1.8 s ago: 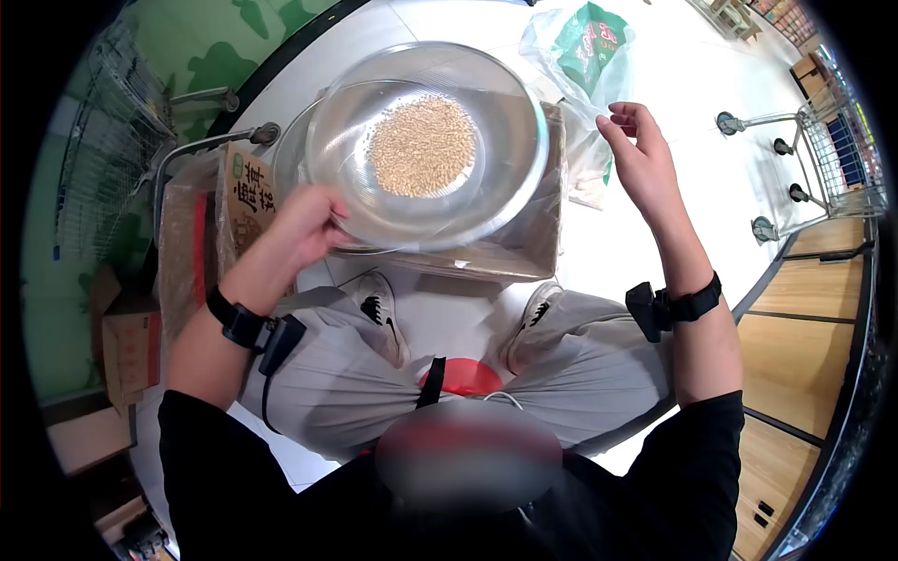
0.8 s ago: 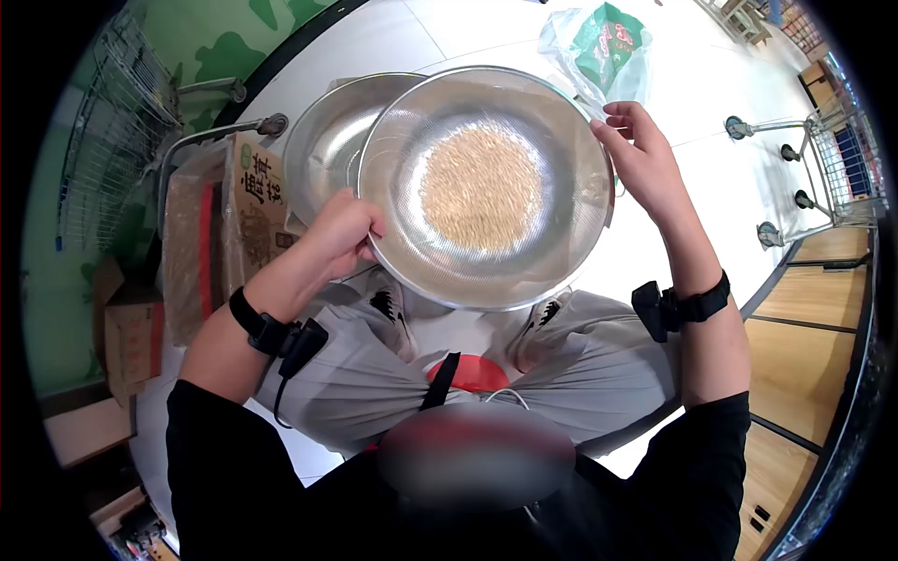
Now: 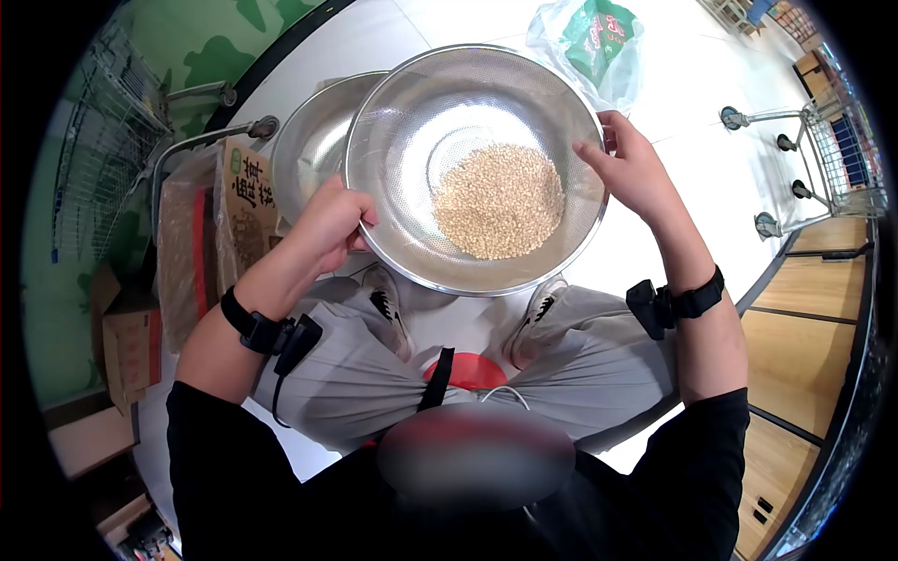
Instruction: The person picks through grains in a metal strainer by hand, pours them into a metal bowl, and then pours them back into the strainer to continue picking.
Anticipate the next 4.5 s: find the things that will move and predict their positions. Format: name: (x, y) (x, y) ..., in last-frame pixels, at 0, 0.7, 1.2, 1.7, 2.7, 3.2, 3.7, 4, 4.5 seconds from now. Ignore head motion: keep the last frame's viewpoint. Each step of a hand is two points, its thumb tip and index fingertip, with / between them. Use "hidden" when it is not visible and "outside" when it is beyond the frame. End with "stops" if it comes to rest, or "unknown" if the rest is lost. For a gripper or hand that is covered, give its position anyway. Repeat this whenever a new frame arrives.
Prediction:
round metal mesh strainer: (477, 168) (468, 168) (469, 166) (478, 172) (506, 198) (506, 199) (504, 198) (503, 196) (474, 167)
left hand: (376, 210)/(389, 191) (369, 209)/(383, 180) (373, 206)/(385, 173) (383, 209)/(396, 180) (420, 219)/(431, 181) (422, 219)/(432, 181) (419, 218)/(432, 184) (421, 216)/(432, 180) (391, 199)/(401, 174)
right hand: (580, 137)/(597, 119) (571, 143)/(574, 132) (571, 147)/(578, 133) (531, 148)/(525, 128) (505, 190)/(500, 185) (504, 192)/(500, 193) (503, 192)/(503, 192) (502, 193)/(504, 190) (536, 144)/(537, 140)

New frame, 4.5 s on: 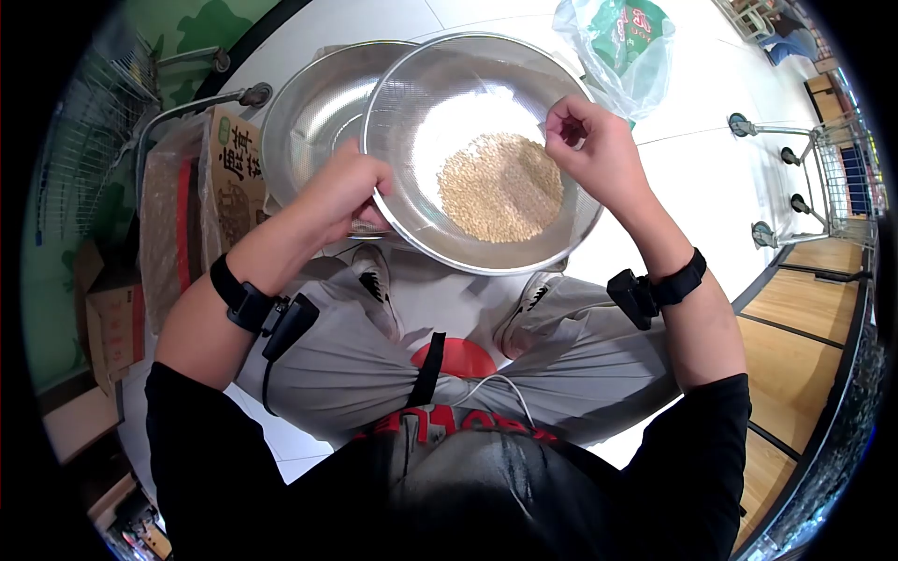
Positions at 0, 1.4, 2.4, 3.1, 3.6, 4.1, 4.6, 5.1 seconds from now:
round metal mesh strainer: (485, 153) (522, 65) (710, 44) (676, 27) (683, 12) (694, 10) (636, 55) (657, 64)
large perforated metal bowl: (359, 139) (359, 139) (359, 139) (359, 139) (359, 139) (378, 134) (383, 133) (382, 125)
left hand: (392, 182)/(403, 154) (383, 79)/(412, 82) (419, 127)/(433, 105) (403, 130)/(421, 106) (388, 132)/(406, 109) (277, 124)/(252, 105) (297, 176)/(302, 168) (273, 182)/(280, 167)
right hand: (554, 135)/(556, 131) (633, 118)/(629, 115) (768, 94)/(778, 95) (746, 70)/(759, 37) (757, 71)/(765, 30) (780, 98)/(797, 82) (728, 120)/(722, 100) (740, 138)/(734, 124)

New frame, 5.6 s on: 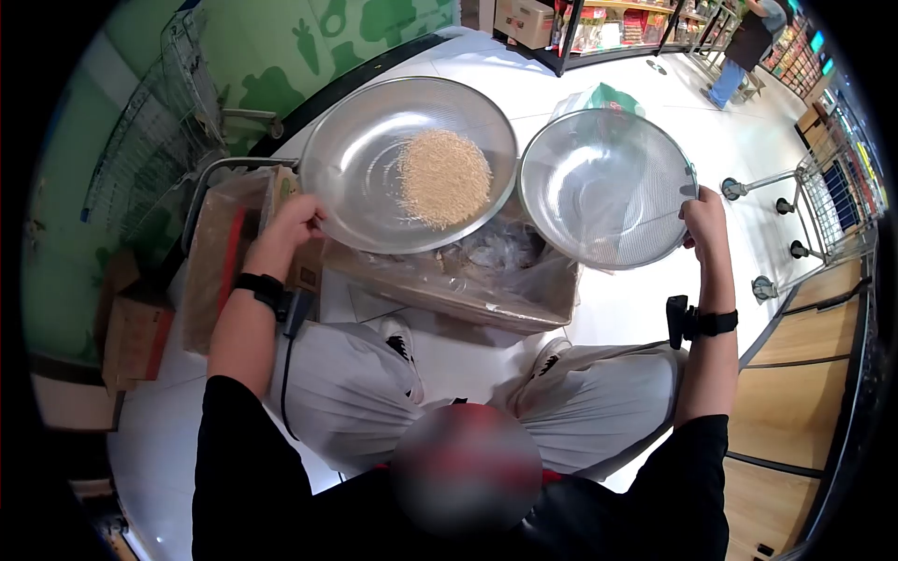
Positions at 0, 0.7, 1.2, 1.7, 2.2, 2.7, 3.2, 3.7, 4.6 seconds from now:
round metal mesh strainer: (608, 188) (508, 232) (496, 241) (489, 239) (487, 252) (490, 244) (532, 243) (531, 208) (523, 181)
large perforated metal bowl: (408, 165) (415, 105) (442, 107) (462, 86) (463, 101) (428, 90) (379, 153) (432, 191) (424, 211)
left hand: (324, 210)/(327, 202) (324, 157)/(324, 129) (338, 145)/(338, 121) (339, 122)/(335, 104) (337, 122)/(335, 110) (309, 124)/(307, 121) (310, 196)/(311, 190) (364, 227)/(368, 222) (344, 182)/(336, 188)
right hand: (692, 206)/(683, 194) (585, 227)/(582, 221) (570, 226)/(568, 219) (568, 225)/(563, 215) (566, 228)/(557, 217) (568, 223)/(559, 211) (607, 235)/(598, 220) (618, 226)/(611, 218) (602, 208)/(598, 202)

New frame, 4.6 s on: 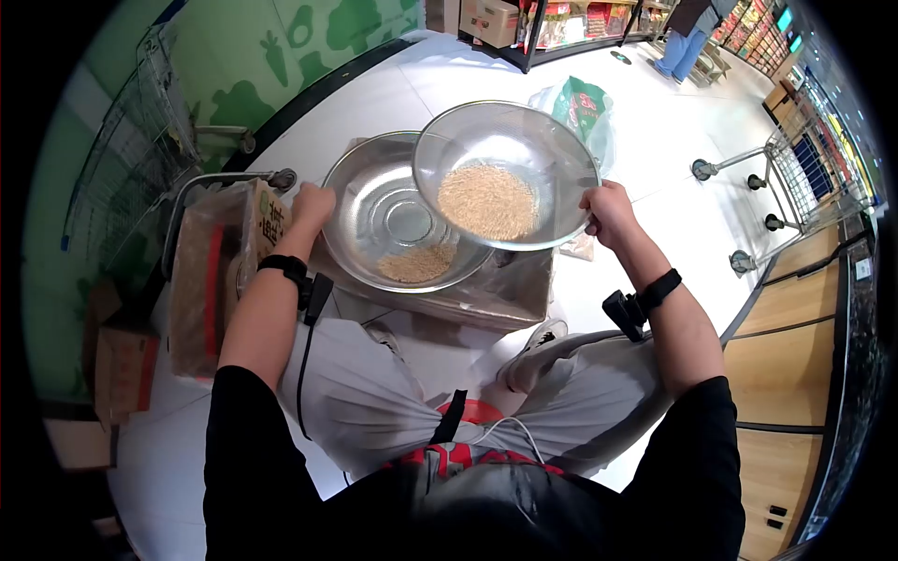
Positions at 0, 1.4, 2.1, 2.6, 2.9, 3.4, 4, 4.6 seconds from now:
round metal mesh strainer: (507, 175) (474, 209) (474, 203) (493, 221) stops
left hand: (325, 189)/(317, 195) (402, 219)/(408, 200) (394, 215)/(401, 198) (423, 233)/(430, 210) (430, 236)/(441, 218) (435, 234)/(445, 219) (438, 234)/(450, 219) (431, 232)/(440, 216)
right hand: (586, 196)/(581, 190) (554, 208)/(550, 197) (557, 196)/(553, 191) (508, 241)/(507, 235) (505, 251)/(502, 247) (499, 250)/(496, 245) (491, 255)/(491, 251) (492, 247)/(491, 240)

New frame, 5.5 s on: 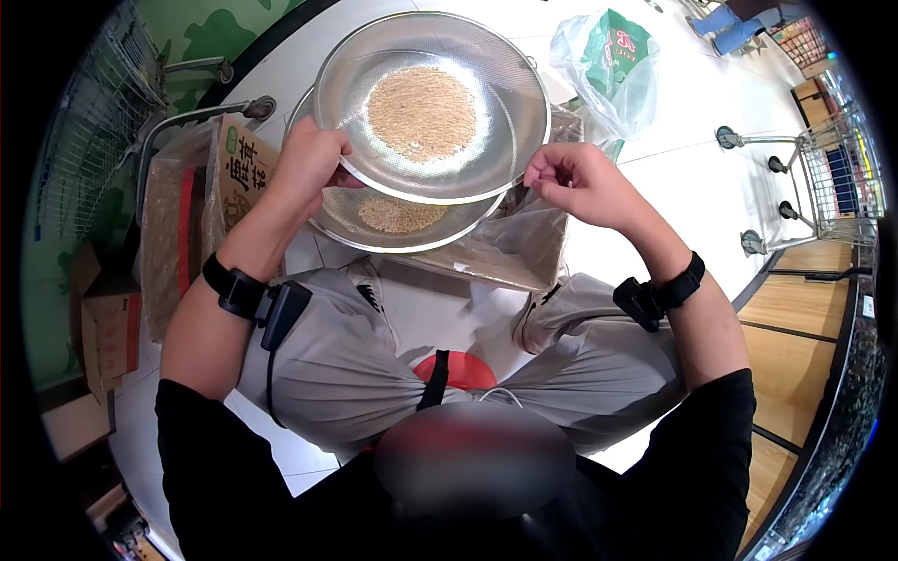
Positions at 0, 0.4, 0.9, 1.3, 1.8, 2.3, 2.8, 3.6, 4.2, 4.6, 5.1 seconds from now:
round metal mesh strainer: (431, 109) (453, 115) (488, 141) (487, 140) (490, 145) (484, 145) (480, 138) (477, 137) (466, 124) (440, 106) (445, 105)
left hand: (349, 139)/(360, 122) (364, 142)/(372, 115) (402, 161)/(411, 125) (398, 163)/(406, 123) (400, 163)/(407, 122) (395, 159)/(400, 126) (388, 152)/(393, 120) (387, 151)/(394, 119) (376, 141)/(380, 103) (358, 128)/(359, 101) (356, 125)/(358, 93)
right hand: (543, 184)/(538, 183) (531, 163)/(527, 156) (524, 181)/(519, 174) (523, 197)/(513, 195) (515, 206)/(510, 201) (521, 217)/(514, 216) (532, 208)/(520, 207) (539, 208)/(521, 208) (540, 202)/(532, 200) (543, 205)/(543, 201) (535, 175)/(533, 168)

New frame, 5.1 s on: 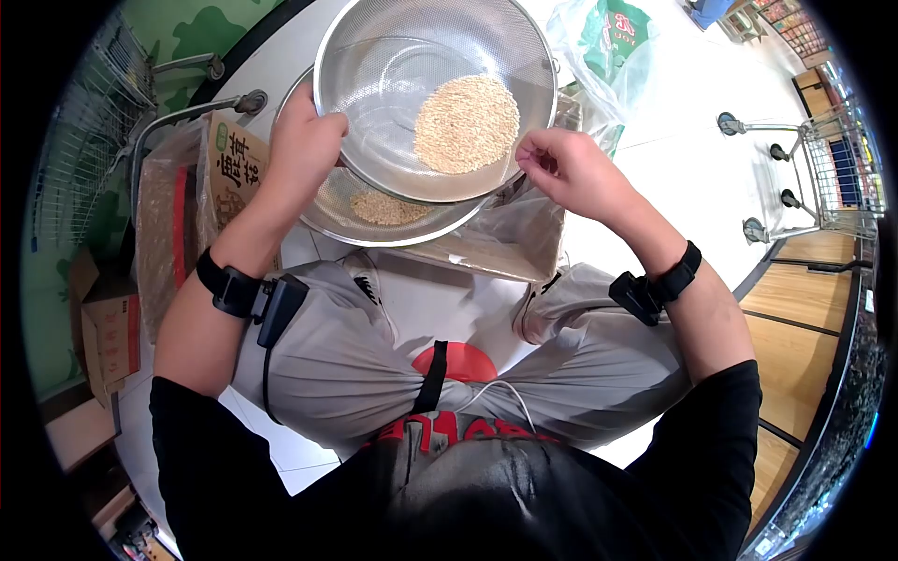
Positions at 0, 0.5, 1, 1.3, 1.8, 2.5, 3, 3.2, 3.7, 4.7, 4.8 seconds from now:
round metal mesh strainer: (435, 93) (473, 114) (469, 113) (481, 116) (484, 118) (487, 121) (487, 120) (483, 118) (427, 89) (434, 93) (439, 96)
left hand: (341, 117)/(343, 84) (368, 125)/(370, 96) (367, 125)/(368, 99) (373, 126)/(375, 97) (380, 126)/(380, 92) (379, 131)/(384, 92) (380, 131)/(384, 91) (378, 127)/(382, 87) (340, 112)/(343, 88) stops
right hand: (532, 163)/(529, 156) (517, 172)/(496, 143) (514, 165)/(501, 144) (509, 159)/(506, 151) (508, 166)/(507, 157) (505, 172)/(506, 165) (505, 174)/(506, 165) (507, 172)/(507, 164) (528, 160)/(531, 153) (538, 145)/(537, 131) (536, 142)/(535, 128)

